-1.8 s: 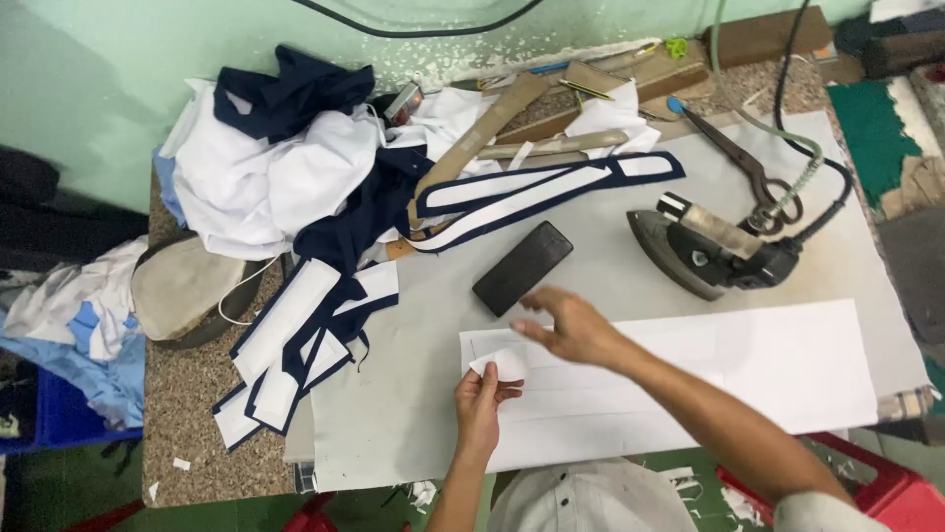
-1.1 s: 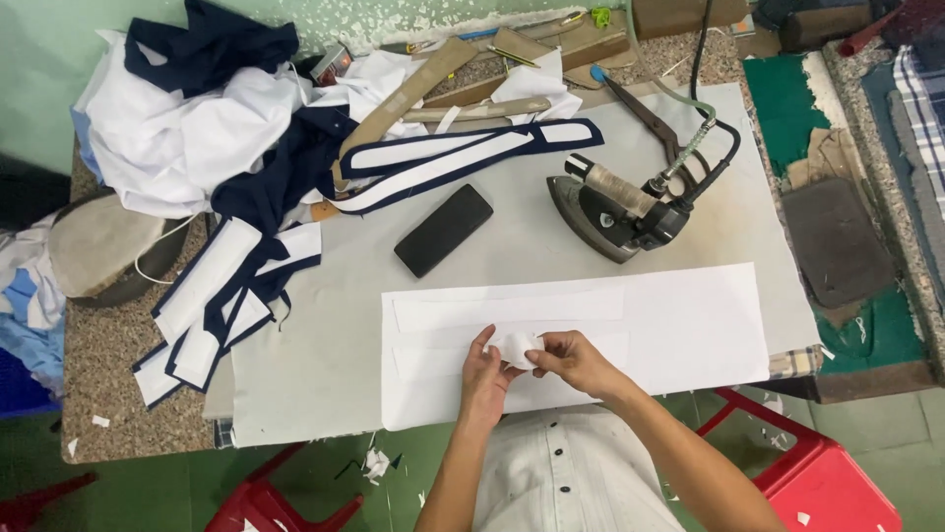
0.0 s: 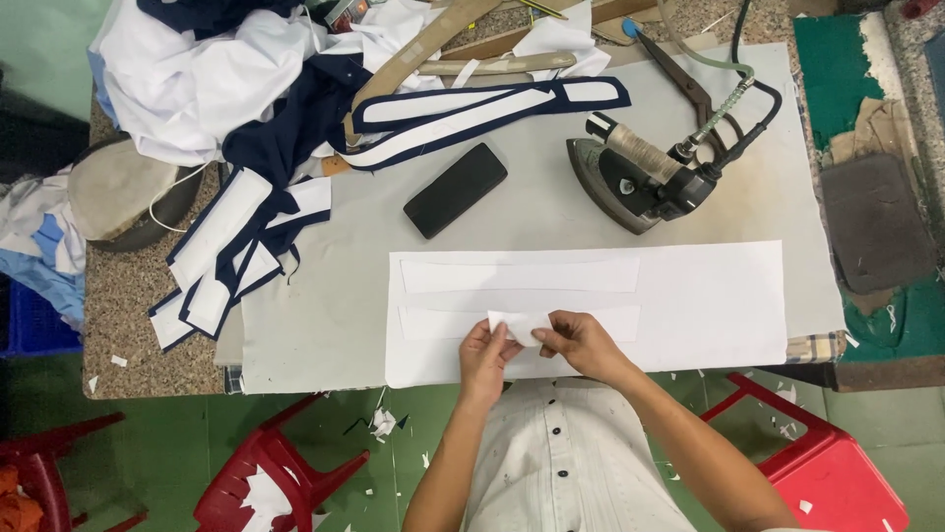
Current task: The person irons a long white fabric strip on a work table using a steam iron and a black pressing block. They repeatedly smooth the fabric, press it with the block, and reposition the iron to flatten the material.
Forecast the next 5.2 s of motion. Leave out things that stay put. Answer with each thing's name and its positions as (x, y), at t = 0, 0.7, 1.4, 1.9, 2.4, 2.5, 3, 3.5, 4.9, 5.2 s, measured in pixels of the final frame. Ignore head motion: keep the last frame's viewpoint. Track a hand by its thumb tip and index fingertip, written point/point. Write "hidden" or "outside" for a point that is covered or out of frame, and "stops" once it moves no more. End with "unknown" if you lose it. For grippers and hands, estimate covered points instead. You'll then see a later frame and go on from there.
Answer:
steam iron: (638, 177) (638, 177) (638, 177) (638, 177) (628, 172) (629, 170) (687, 194) (762, 236) (727, 261) (723, 256)
small white fabric piece: (509, 325) (401, 285) stops
small white fabric piece: (524, 328) (523, 305) (502, 325) (425, 306) stops
left hand: (503, 325)/(505, 319) (519, 347)/(515, 319) (479, 337)/(481, 332) (414, 339)/(392, 327) (491, 351)/(492, 341) (521, 340)/(513, 331) (586, 338)/(549, 312) (656, 312)/(620, 277) stops
right hand: (535, 335)/(539, 341) (516, 328)/(524, 325) (540, 321)/(536, 325) (587, 307)/(589, 297) (606, 153)/(625, 147) (606, 152)/(620, 146) (674, 174)/(679, 151) (766, 242)/(754, 201) (706, 267)/(708, 238) (707, 266)/(709, 234)

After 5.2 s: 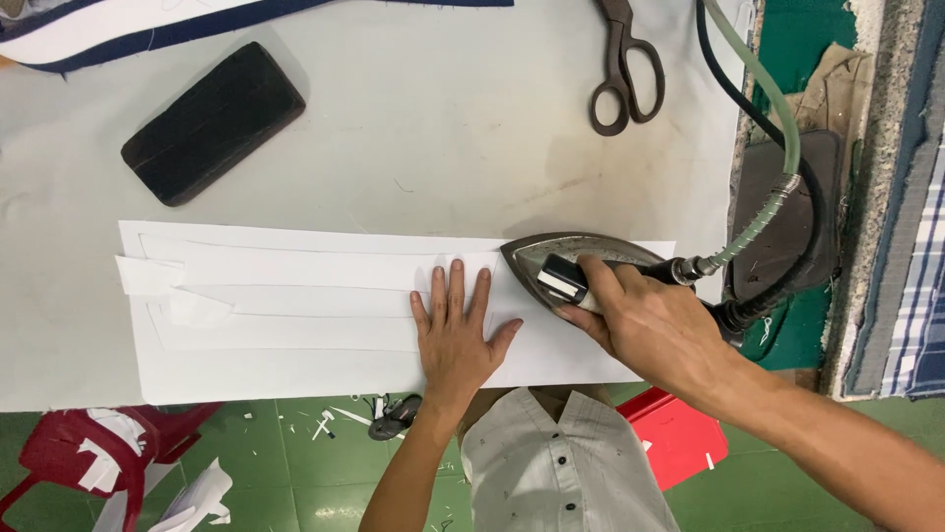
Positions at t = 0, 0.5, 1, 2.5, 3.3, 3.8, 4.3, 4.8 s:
steam iron: (598, 284) (583, 280) (583, 280) (496, 261) (497, 260) (500, 272) (462, 273) (471, 278)
black pressing block: (213, 123) (213, 123) (213, 123) (213, 123) (235, 122) (257, 306) stops
left hand: (523, 321)/(486, 270) (514, 324)/(474, 274) (502, 327)/(464, 274) (580, 323)/(505, 334) (272, 158)/(220, 100) (297, 307)/(246, 288) stops
right hand: (569, 308)/(584, 257) (556, 307)/(568, 267) (556, 306)/(568, 269) (454, 289)/(455, 242) (449, 280)/(476, 249) (458, 288)/(466, 243) (417, 296)/(416, 250) (414, 296)/(441, 265)

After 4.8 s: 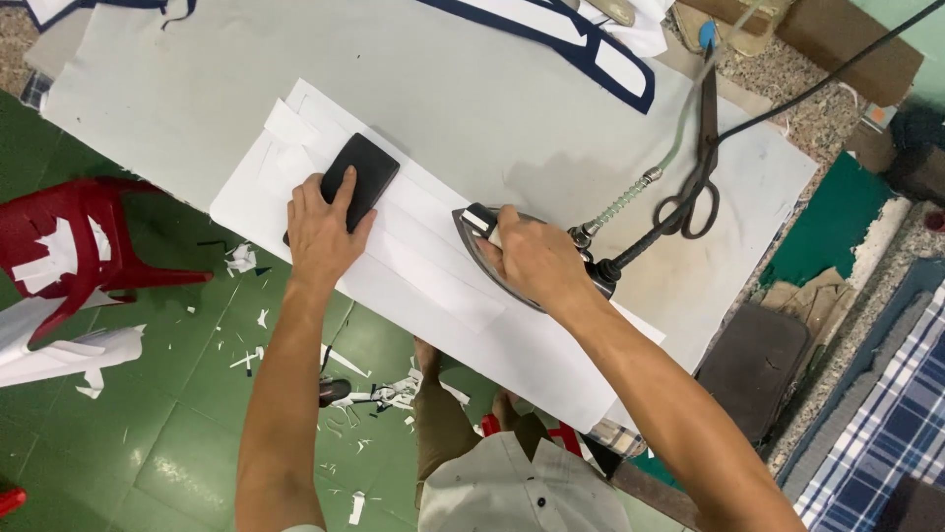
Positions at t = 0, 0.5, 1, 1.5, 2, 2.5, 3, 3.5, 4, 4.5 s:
steam iron: (524, 259) (523, 246) (525, 247) (526, 249) (505, 236) (471, 215) (470, 215) (510, 236) (513, 236) (535, 246)
black pressing block: (349, 188) (336, 173) (336, 172) (336, 172) (285, 157) (257, 112) (320, 162) (323, 160) (319, 159) (338, 179)
left hand: (372, 210)/(354, 170) (357, 197)/(335, 155) (358, 196)/(336, 155) (358, 198)/(336, 156) (307, 185)/(281, 141) (275, 152)/(255, 96) (342, 191)/(327, 147) (344, 188)/(325, 144) (338, 187)/(326, 147) (351, 206)/(339, 156)
right hand: (481, 244)/(509, 237) (481, 243)/(512, 237) (482, 243)/(511, 236) (479, 247)/(511, 236) (457, 237)/(486, 226) (418, 217)/(442, 200) (423, 217)/(452, 211) (465, 237)/(492, 232) (462, 238)/(494, 230) (485, 236)/(514, 238)

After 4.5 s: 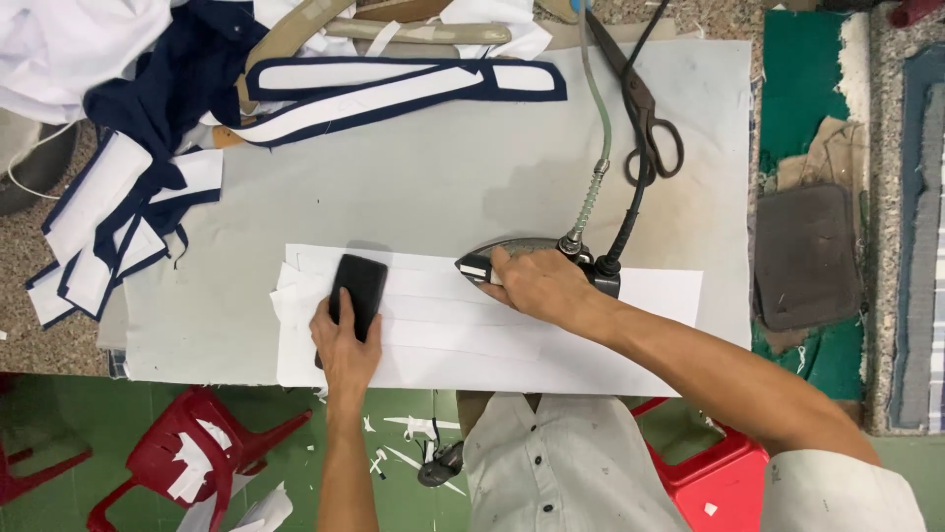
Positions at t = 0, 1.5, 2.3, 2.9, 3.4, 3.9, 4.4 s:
steam iron: (532, 272) (558, 193) (540, 178) (398, 197) (383, 191) stops
black pressing block: (353, 304) (373, 180) (322, 172) stops
small white fabric piece: (295, 279) (295, 279) (295, 279) (295, 279) (296, 273) (240, 288) (207, 284)
small white fabric piece: (288, 304) (288, 304) (288, 304) (288, 304) (288, 304) (288, 304) (263, 295)
left hand: (374, 318)/(344, 287) (389, 202)/(375, 159) (251, 283)/(234, 276) (253, 312)/(238, 305) (333, 279)/(282, 262) (225, 281)/(220, 277) (264, 301)/(239, 309)
right hand: (487, 288)/(511, 275) (528, 186)/(563, 171) (511, 163)/(555, 144) (386, 198)/(401, 170) (369, 196)/(381, 169) stops

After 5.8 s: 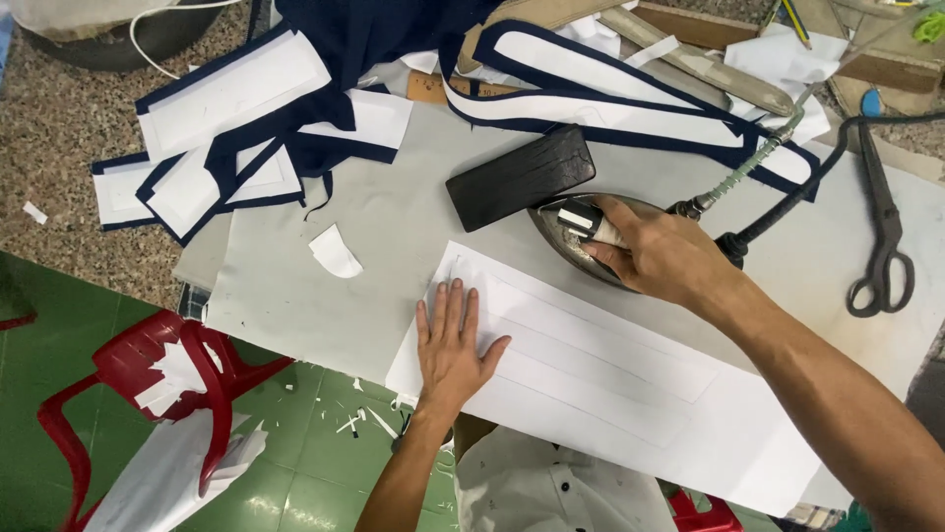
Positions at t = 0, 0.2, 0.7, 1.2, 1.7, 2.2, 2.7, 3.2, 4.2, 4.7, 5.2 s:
steam iron: (613, 241) (619, 266) (578, 311) (595, 316) (572, 308) (566, 304) (556, 298) (541, 288) (536, 300) (546, 312) (540, 305)
black pressing block: (520, 177) (520, 177) (520, 177) (520, 177) (520, 177) (520, 177) (520, 177) (520, 177) (408, 274) (646, 404) (662, 406)
left hand: (512, 339)/(482, 290) (502, 337)/(474, 288) (505, 334)/(477, 285) (505, 333)/(476, 285) (504, 331)/(475, 285) (503, 330)/(475, 284) (490, 319)/(460, 271) (492, 317)/(461, 270) (443, 326)/(378, 294) (654, 451)/(627, 398) (555, 393)/(537, 379)
right hand: (589, 254)/(596, 206) (600, 278)/(616, 224) (548, 335)/(561, 292) (568, 339)/(585, 299) (544, 331)/(559, 294) (536, 326)/(550, 291) (527, 318)/(541, 284) (511, 305)/(530, 271) (501, 296)/(531, 281) (512, 298)/(519, 249) (569, 333)/(540, 271)

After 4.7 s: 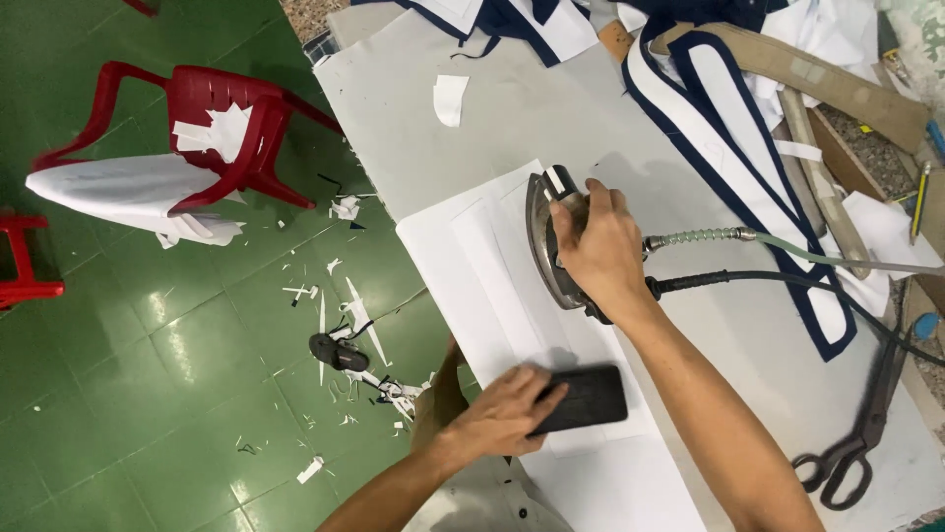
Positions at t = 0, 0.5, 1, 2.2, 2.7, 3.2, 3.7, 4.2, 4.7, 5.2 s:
steam iron: (570, 244) (566, 242) (553, 215) (546, 192) (527, 197) (528, 184) (523, 182) (524, 183) (530, 188) (538, 192)
black pressing block: (573, 399) (584, 408) (584, 408) (405, 195) (412, 117) (411, 138) (407, 134) (408, 136) (414, 177) (448, 251)
left hand: (549, 439)/(562, 382) (516, 326)/(512, 302) (494, 254)/(474, 223) (392, 232)/(399, 179) (389, 144)/(414, 105) (391, 164)/(425, 142) (395, 166)/(423, 136) (396, 165)/(422, 137) (397, 205)/(420, 170) (452, 280)/(453, 244)
right hand: (558, 206)/(590, 182) (569, 281)/(588, 216) (528, 183)/(556, 165) (521, 166)/(555, 171) (525, 159)/(547, 191) (536, 148)/(555, 176) (529, 148)/(552, 176) (528, 148)/(548, 176) (506, 152)/(542, 166) (507, 163)/(539, 167)

